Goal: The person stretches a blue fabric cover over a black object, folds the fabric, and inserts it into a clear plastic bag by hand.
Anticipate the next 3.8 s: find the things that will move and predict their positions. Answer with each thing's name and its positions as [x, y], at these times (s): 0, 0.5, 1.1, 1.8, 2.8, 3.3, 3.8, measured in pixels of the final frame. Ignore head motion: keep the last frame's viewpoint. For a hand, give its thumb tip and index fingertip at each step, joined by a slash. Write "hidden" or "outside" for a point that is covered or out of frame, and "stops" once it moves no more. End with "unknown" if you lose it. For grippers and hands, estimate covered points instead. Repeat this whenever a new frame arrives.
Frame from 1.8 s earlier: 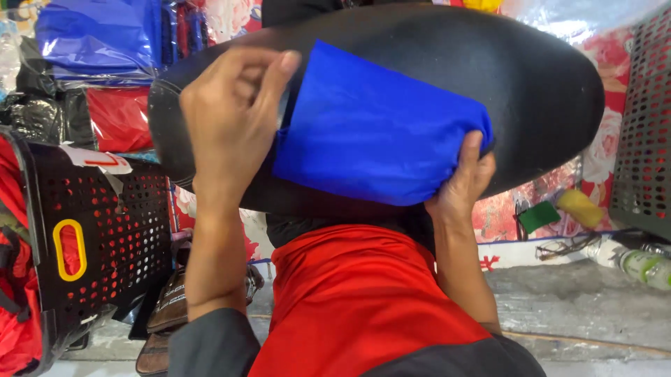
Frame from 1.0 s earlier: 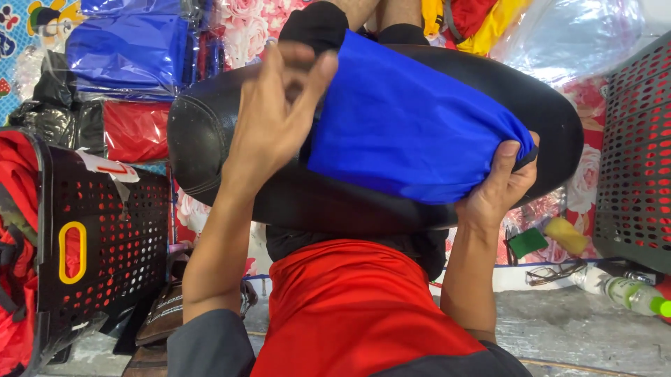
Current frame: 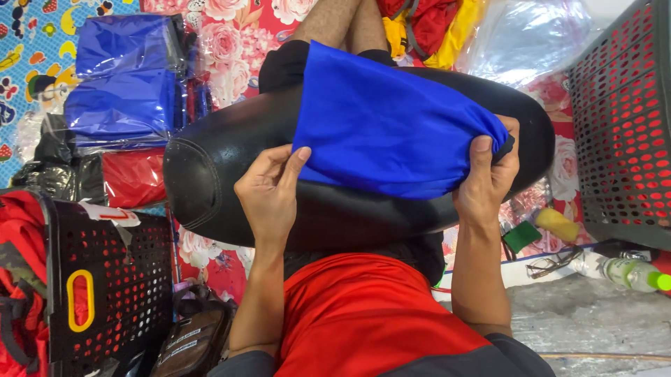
blue fabric cover: [390, 126] [364, 149] [367, 138] [355, 137] [362, 124] [361, 114] [357, 116]
left hand: [309, 151]/[303, 150] [300, 159]/[291, 140] [313, 152]/[313, 141] [418, 162]/[435, 120] [420, 156]/[425, 133] [416, 150]/[423, 142] [414, 150]/[420, 142]
right hand: [485, 130]/[472, 129] [426, 113]/[430, 113] [418, 95]/[447, 95] [425, 103]/[440, 102] [466, 72]/[474, 55] [462, 71]/[464, 71] [451, 76]/[462, 63]

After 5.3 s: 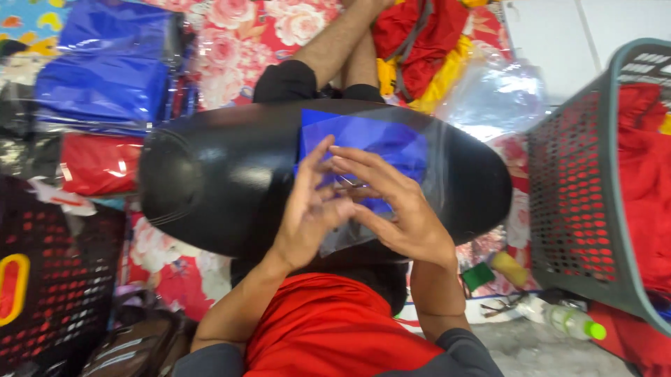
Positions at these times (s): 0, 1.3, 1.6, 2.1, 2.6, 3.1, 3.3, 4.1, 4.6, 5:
blue fabric cover: [362, 152] [362, 152] [362, 152] [361, 156] [363, 154] [405, 144] [461, 131] [481, 135] [459, 133] [447, 137]
clear plastic bag: [375, 180] [247, 185] [253, 171] [246, 183] [251, 182] [257, 171] stops
left hand: [355, 208]/[331, 140] [203, 112]/[204, 89] [191, 98]/[180, 63] [334, 119]/[299, 88] [312, 161]/[299, 103] [356, 127]/[351, 70] [396, 101]/[378, 86] [423, 107]/[441, 67] [427, 87]/[435, 82] [419, 68]/[428, 45]
right hand: [346, 206]/[334, 159] [378, 236]/[383, 215] [434, 181]/[447, 163] [410, 155]/[411, 154] [406, 157]/[411, 138] [455, 169]/[448, 157] [497, 189]/[502, 163] [472, 204]/[496, 186] [459, 205]/[478, 181] [460, 198]/[460, 176]

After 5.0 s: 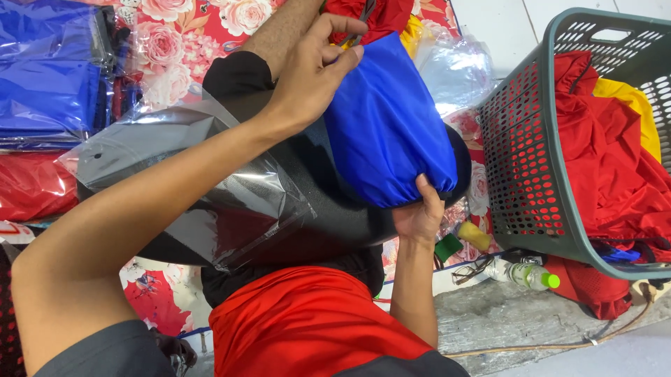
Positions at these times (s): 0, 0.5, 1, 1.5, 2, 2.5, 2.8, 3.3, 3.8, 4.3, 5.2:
blue fabric cover: [390, 124] [397, 125] [397, 132] [400, 126] [381, 117] [365, 108] [358, 106] [381, 106] [366, 121] [360, 126] [373, 111]
left hand: [357, 54]/[363, 29] [348, 73]/[341, 54] [352, 72]/[339, 80] [348, 71]/[350, 57] [356, 81]/[355, 90] [343, 69]/[348, 74] [344, 62]/[342, 60] [337, 78]/[329, 87] [343, 91]/[309, 100] [334, 76]/[322, 90] [354, 49]/[338, 39]
right hand: [422, 180]/[421, 157] [431, 180]/[427, 155] [422, 212]/[430, 159] [434, 204]/[447, 150] [422, 191]/[421, 144] [405, 183]/[389, 148] [400, 179]/[392, 149] [428, 174]/[429, 173] [414, 170]/[410, 166] [414, 167]/[423, 134] [375, 159]/[402, 122]

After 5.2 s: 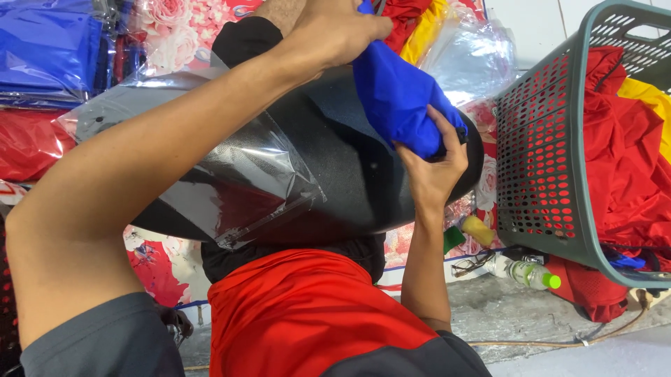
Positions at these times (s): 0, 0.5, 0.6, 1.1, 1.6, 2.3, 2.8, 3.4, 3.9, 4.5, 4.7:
blue fabric cover: [404, 94] [407, 107] [413, 119] [433, 156] [411, 178] [345, 175] [333, 183] [337, 188] [326, 194] [341, 174] [331, 171]
clear plastic bag: [204, 159] [204, 159] [204, 159] [200, 149] [175, 143] [232, 99] [216, 107] [208, 107] [215, 99] [250, 113] [267, 119]
left hand: [387, 24]/[370, 12] [390, 29]/[353, 51] [363, 58]/[340, 41] [262, 226]/[258, 209] [232, 191]/[217, 184] [259, 122]/[253, 109] [252, 133]/[253, 123] [232, 135]/[239, 153] [229, 129]/[259, 116] [268, 161]/[305, 149] [261, 163]/[321, 156]
right hand: [397, 147]/[431, 108] [431, 148]/[444, 135] [439, 160]/[450, 148] [457, 193]/[463, 182] [436, 216]/[447, 197] [382, 210]/[386, 198] [366, 214]/[378, 205] [368, 215]/[380, 201] [360, 221]/[371, 206] [369, 204]/[380, 197] [361, 207]/[373, 197]

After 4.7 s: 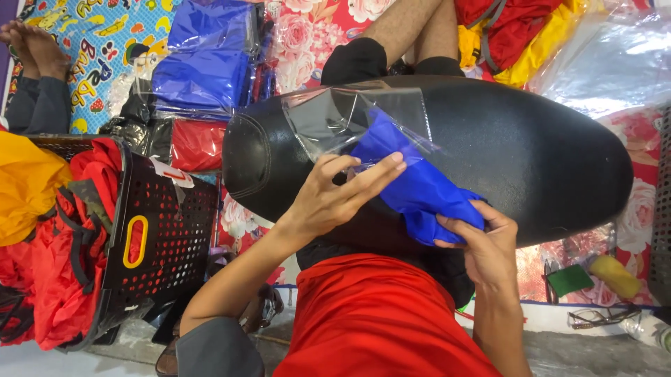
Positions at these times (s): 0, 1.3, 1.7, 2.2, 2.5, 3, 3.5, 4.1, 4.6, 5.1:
blue fabric cover: [413, 181] [424, 167] [414, 170] [402, 172] [395, 172] [388, 174] [366, 168] [364, 178] [365, 176] [365, 170]
clear plastic bag: [360, 126] [374, 117] [363, 129] [346, 128] [338, 131] [334, 131] [338, 127] [355, 127] [348, 122] [347, 120]
left hand: [350, 165]/[404, 162] [393, 168]/[419, 158] [413, 196]/[436, 186] [340, 174]/[350, 154] [341, 172]/[343, 166] [338, 183]/[335, 179] [379, 223]/[354, 187] [379, 221]/[345, 187] [347, 173]/[342, 150] [308, 158]/[314, 150]
right hand: [442, 220]/[456, 211] [423, 217]/[467, 190] [435, 208]/[466, 183] [464, 210]/[460, 179] [456, 215]/[456, 179] [437, 207]/[450, 180] [393, 228]/[431, 190] [395, 197]/[405, 167] [393, 194]/[398, 169] [391, 188]/[395, 169]

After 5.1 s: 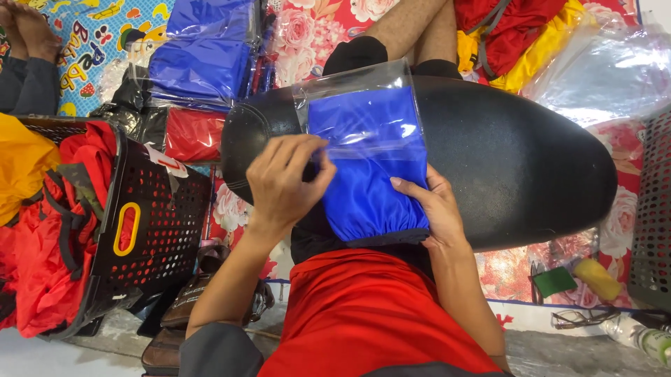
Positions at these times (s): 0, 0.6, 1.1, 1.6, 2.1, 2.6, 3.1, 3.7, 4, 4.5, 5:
blue fabric cover: [370, 165] [368, 168] [370, 169] [377, 174] [426, 197] [424, 184] [413, 180] [407, 171] [403, 163] stops
clear plastic bag: [360, 113] [360, 116] [362, 117] [364, 122] [414, 120] [402, 121] [393, 125] [390, 119] [383, 117] [372, 111] [376, 112]
left hand: [318, 150]/[325, 142] [319, 141]/[323, 137] [318, 152]/[327, 149] [338, 196]/[343, 195] [397, 195]/[396, 194] [403, 195]/[402, 196] [391, 240]/[376, 226] [407, 224]/[391, 204] [410, 214]/[392, 192] [423, 214]/[421, 162] [429, 187]/[448, 142]
right hand: [396, 184]/[401, 166] [386, 185]/[392, 175] [393, 186]/[398, 173] [405, 196]/[408, 183] [454, 215]/[453, 201] [453, 201]/[450, 189] [445, 199]/[444, 186] [496, 207]/[444, 181] [447, 222]/[426, 205] [438, 218]/[426, 181] [440, 225]/[430, 177]

